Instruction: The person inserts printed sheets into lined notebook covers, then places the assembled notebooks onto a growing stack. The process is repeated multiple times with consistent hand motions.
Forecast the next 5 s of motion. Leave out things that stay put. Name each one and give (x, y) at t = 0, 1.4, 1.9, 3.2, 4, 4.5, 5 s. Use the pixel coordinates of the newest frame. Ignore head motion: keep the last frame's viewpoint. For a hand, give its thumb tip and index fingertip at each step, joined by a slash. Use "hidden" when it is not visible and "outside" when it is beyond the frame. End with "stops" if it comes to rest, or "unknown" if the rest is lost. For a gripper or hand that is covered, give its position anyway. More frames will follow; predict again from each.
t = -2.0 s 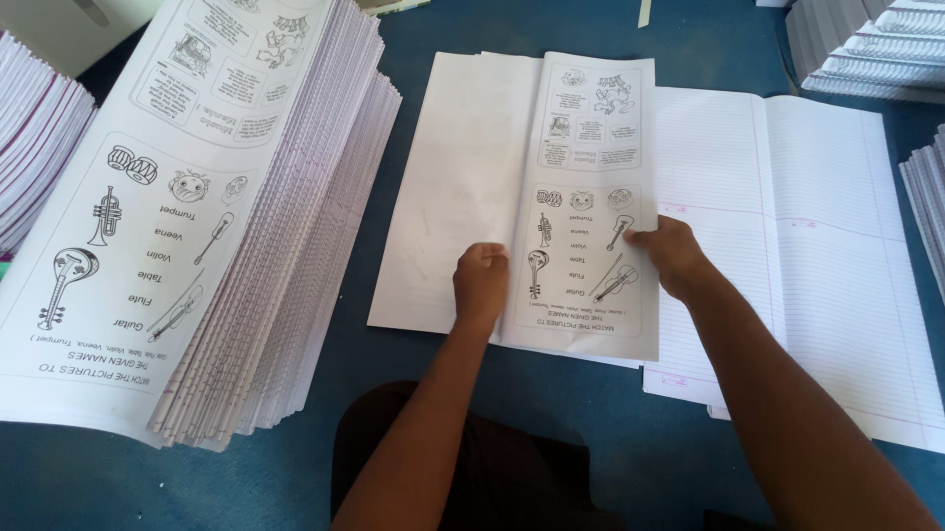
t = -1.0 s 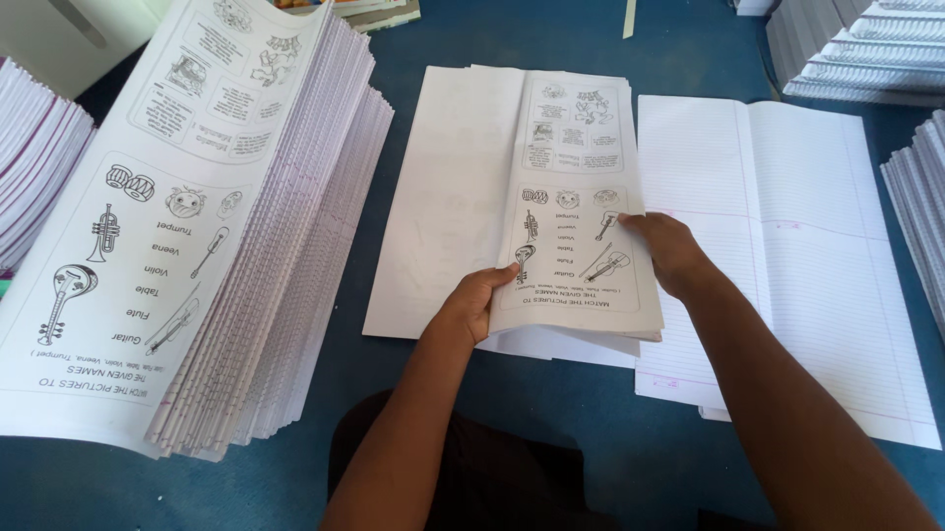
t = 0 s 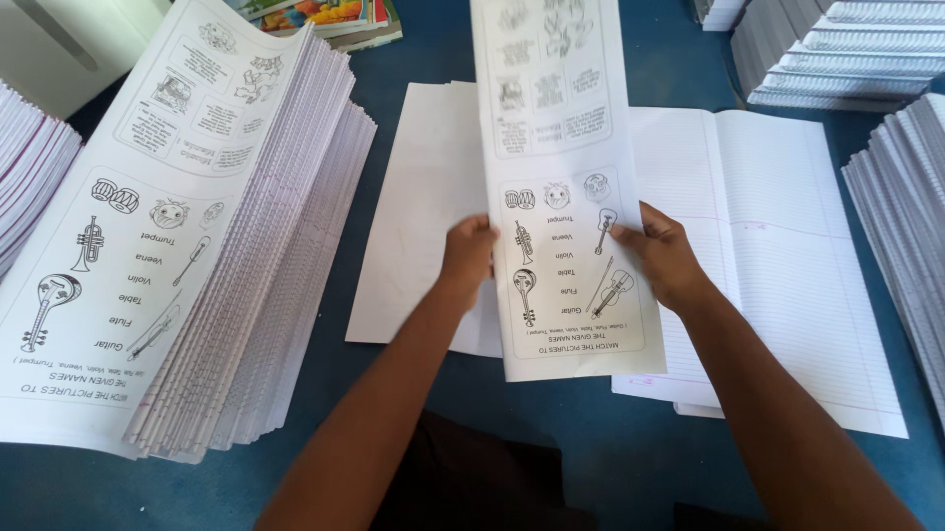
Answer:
folded notebook with printed instrument page: (561, 174) (595, 129) (599, 125) (318, 108) (208, 174) (216, 178) (218, 181)
left hand: (497, 229)/(505, 224) (504, 186)/(500, 169) (524, 212)/(533, 210) (196, 99)/(205, 93) (58, 180)/(68, 166) (81, 190)/(73, 166) (83, 190)/(76, 176)
right hand: (614, 229)/(603, 209) (650, 176)/(659, 148) (647, 188)/(651, 153) (360, 150)/(369, 146) (193, 201)/(215, 200) (211, 212)/(231, 197) (199, 208)/(252, 182)

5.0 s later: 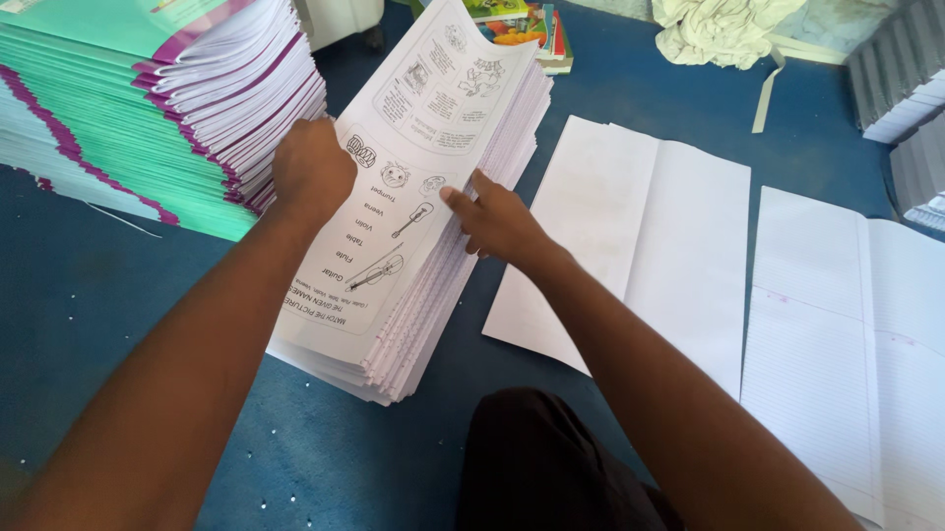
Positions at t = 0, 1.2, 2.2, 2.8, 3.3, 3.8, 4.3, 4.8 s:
large lined sheet with centre crease: (865, 354) (865, 354) (865, 354) (865, 354) (865, 358) (859, 360) (854, 358) (838, 359)
left hand: (335, 151)/(330, 139) (675, 327)/(677, 301) (701, 393)/(703, 371) (702, 393)/(704, 374) (702, 396)/(703, 375) (707, 391)/(709, 374) (776, 360)/(768, 399) (752, 393)/(744, 396)
right hand: (448, 191)/(475, 179) (778, 350)/(782, 344) (795, 489)/(805, 449) (794, 486)/(798, 467) (812, 458)/(817, 449) (851, 445)/(853, 452) (848, 440)/(851, 449) outside

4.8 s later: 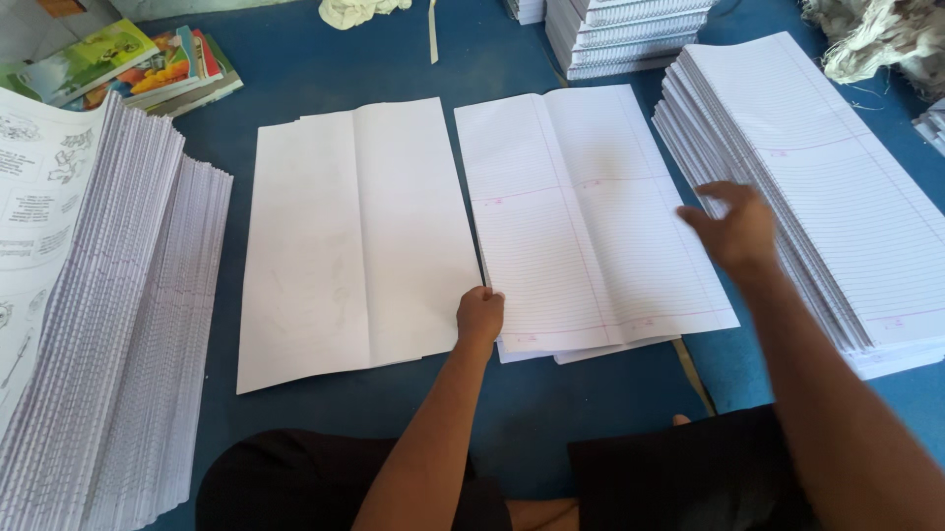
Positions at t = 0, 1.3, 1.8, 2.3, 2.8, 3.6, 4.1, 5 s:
large lined sheet with centre crease: (585, 215) (583, 214) (582, 216) (564, 221) (542, 227) (535, 230) (536, 215) (606, 210)
folded bundle of lined pages: (820, 170) (798, 167) (771, 141) (652, 159) (633, 192) (632, 202) (632, 205) (681, 284)
left hand: (500, 294)/(501, 299) (497, 296)/(499, 304) (488, 296)/(493, 304) (484, 297)/(485, 314) (483, 299)/(485, 313) (482, 300)/(488, 312) (538, 252)/(544, 258) (653, 275)/(654, 274)
right hand: (679, 217)/(702, 194) (765, 229)/(795, 189) (781, 132)/(793, 109) (676, 152)/(694, 114) (660, 193)/(678, 164) (663, 207)/(677, 186) (663, 215)/(678, 195) (640, 204)/(666, 220)

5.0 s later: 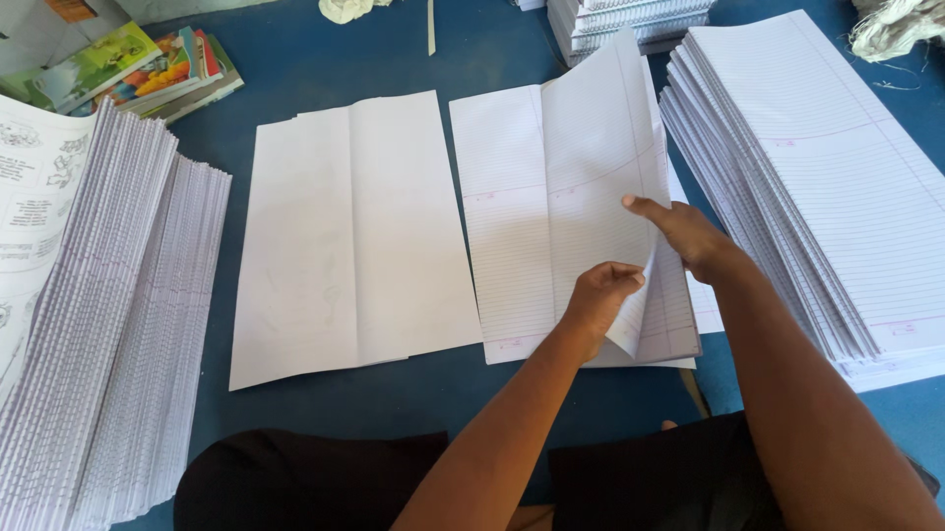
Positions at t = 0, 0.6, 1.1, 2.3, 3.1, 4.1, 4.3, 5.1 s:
large lined sheet with centre crease: (605, 207) (605, 220) (595, 220) (586, 220) (473, 207) (433, 207) stops
left hand: (644, 278)/(647, 276) (542, 302)/(530, 293) (551, 301)/(548, 303) (536, 303)/(537, 304) (318, 302)/(322, 302) (246, 336)/(238, 337) (244, 334)/(238, 337) (241, 328)/(237, 334)
right hand: (630, 203)/(664, 219) (648, 247)/(669, 234) (635, 248)/(656, 257) (620, 257)/(634, 243) (509, 253)/(519, 239) (464, 249)/(482, 236) stops

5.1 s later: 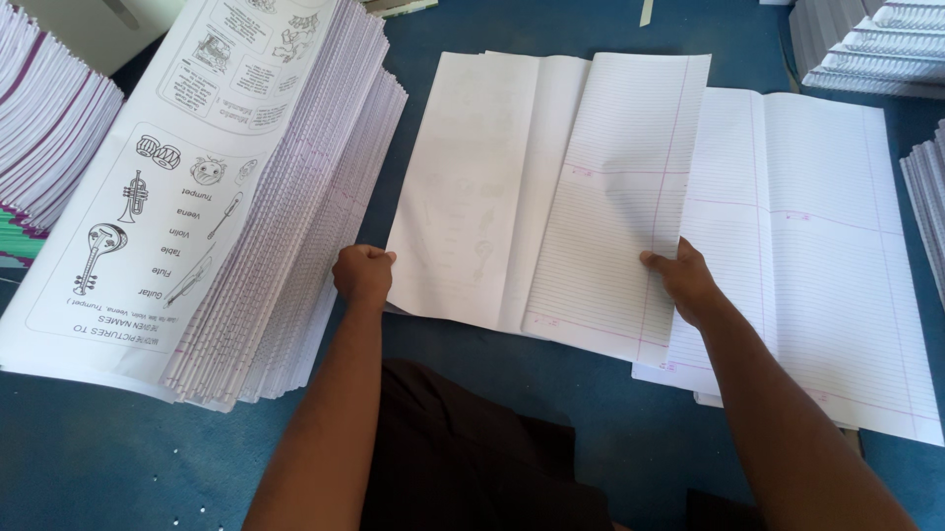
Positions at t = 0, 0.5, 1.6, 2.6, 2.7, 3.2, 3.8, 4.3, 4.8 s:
sheet printed with instrument pictures: (514, 189) (515, 189) (492, 187) (576, 172) (583, 173) (587, 191) (587, 189) (588, 191) (597, 195)
large lined sheet with centre crease: (622, 198) (623, 199) (583, 177) (621, 221) (624, 219) hidden hidden hidden hidden
left hand: (393, 255)/(387, 260) (400, 248)/(388, 258) (429, 215)/(436, 222) (560, 252)/(562, 262) (564, 259)/(566, 271) (537, 232)/(559, 254) (523, 256)/(528, 259) (527, 255)/(539, 260) (535, 265)/(543, 272)
right hand: (644, 253)/(655, 245) (646, 253)/(659, 245) (616, 223)/(622, 212) (615, 234)/(625, 224) (615, 232)/(626, 225) (613, 228)/(612, 231) (633, 214)/(626, 228) (649, 214)/(639, 230) (642, 231)/(642, 220)

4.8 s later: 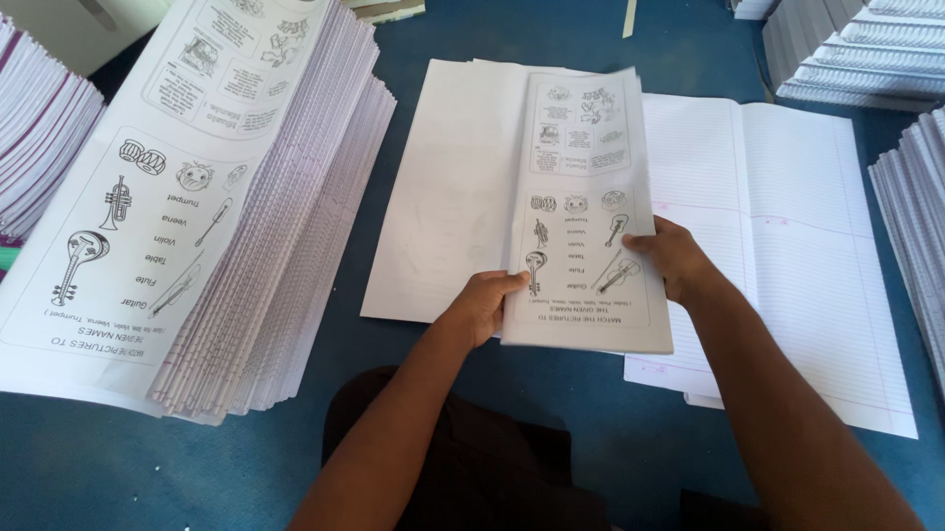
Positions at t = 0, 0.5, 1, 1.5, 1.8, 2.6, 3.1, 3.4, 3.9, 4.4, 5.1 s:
sheet printed with instrument pictures: (583, 204) (599, 182) (631, 124) (664, 96) (664, 105) (659, 107) (651, 120) (651, 115) (635, 90) (454, 73) (176, 130)
left hand: (525, 273)/(532, 280) (525, 217)/(538, 213) (552, 118)/(562, 111) (564, 121)/(573, 104) (550, 137)/(559, 124) (548, 190)/(553, 179) (527, 206)/(523, 197) (535, 220)/(540, 218) (528, 172)/(526, 177) (371, 97)/(377, 105) (81, 144)/(94, 140)
right hand: (629, 239)/(629, 228) (648, 252)/(640, 227) (678, 208)/(685, 178) (708, 139)/(726, 93) (712, 153)/(726, 103) (687, 182)/(693, 141) (666, 200)/(672, 164) (657, 211)/(667, 177) (656, 208)/(659, 185) (516, 158)/(523, 118) (231, 199)/(245, 169)

